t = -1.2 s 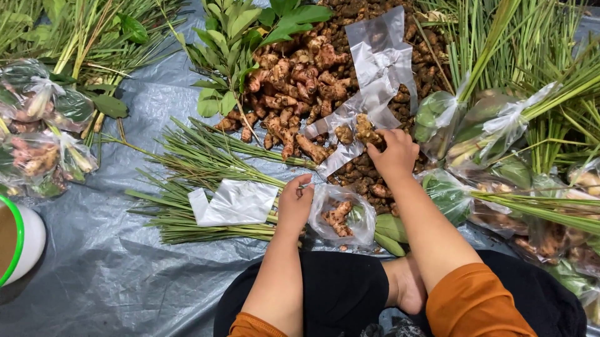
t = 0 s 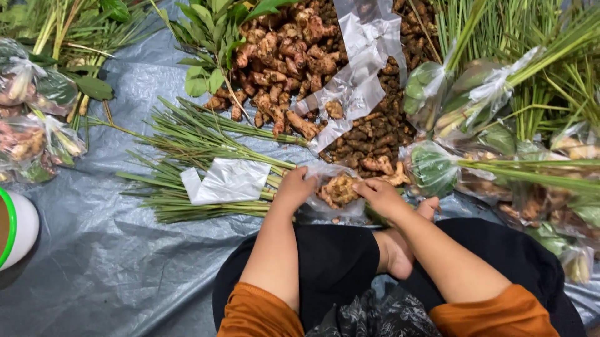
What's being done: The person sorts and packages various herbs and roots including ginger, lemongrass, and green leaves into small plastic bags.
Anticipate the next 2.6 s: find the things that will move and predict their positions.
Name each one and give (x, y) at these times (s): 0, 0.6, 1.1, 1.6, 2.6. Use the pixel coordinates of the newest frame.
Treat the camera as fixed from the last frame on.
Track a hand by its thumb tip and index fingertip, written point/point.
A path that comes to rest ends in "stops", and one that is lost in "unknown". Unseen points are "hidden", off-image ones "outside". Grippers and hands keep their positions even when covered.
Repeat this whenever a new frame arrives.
small clear plastic bag of roots: (333, 194) (330, 197) (334, 189) (332, 188) (323, 204)
knobby tan ginger piece: (339, 189) (327, 192) hidden hidden hidden
sprig of green leaves: (375, 216) (375, 216) (377, 208) (378, 202) (408, 240)
left hand: (313, 180)/(309, 176) (306, 177)/(303, 175) (304, 177)/(306, 177) (299, 173)/(299, 174) (353, 226)/(344, 196)
right hand: (355, 186)/(356, 190) (354, 195)/(364, 191) (367, 182)/(370, 169) (377, 206)/(381, 187) (415, 216)/(403, 213)

